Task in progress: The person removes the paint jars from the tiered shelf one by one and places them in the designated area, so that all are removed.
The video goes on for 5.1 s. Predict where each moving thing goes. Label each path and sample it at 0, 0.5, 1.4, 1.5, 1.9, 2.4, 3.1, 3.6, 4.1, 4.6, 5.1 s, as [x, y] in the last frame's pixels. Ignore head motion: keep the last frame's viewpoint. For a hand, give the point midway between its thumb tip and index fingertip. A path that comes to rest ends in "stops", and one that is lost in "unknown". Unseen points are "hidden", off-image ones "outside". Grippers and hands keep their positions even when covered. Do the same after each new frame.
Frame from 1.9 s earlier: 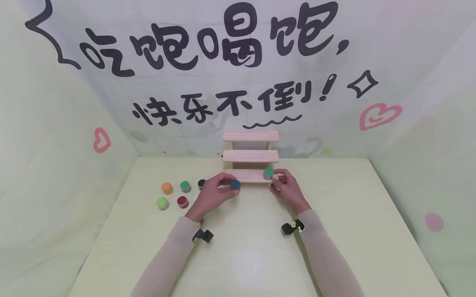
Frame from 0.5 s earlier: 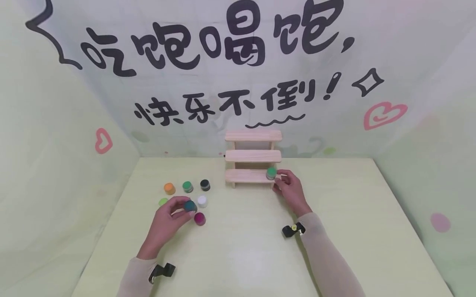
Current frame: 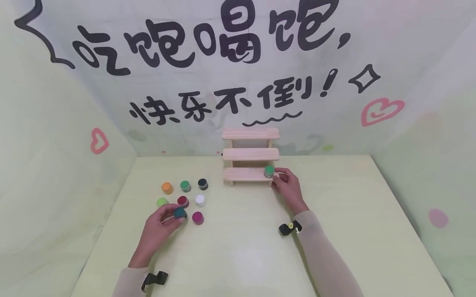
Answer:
left hand: [182, 214] [177, 219] [176, 217] [176, 215] [184, 203] [196, 193] [222, 182] [241, 176] [254, 171] [266, 170] [272, 169]

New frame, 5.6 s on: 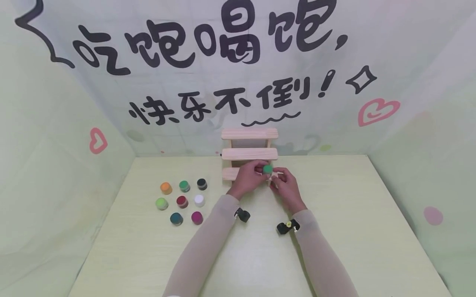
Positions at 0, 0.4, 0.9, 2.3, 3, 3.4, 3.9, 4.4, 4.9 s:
green paint jar: [267, 170] [266, 171] [262, 173] [224, 186] [202, 194] [190, 199] [174, 209] [159, 218] [156, 223]
left hand: [270, 170] [269, 171] [265, 174] [226, 186] [204, 194] [191, 199] [175, 208] [161, 216] [156, 221]

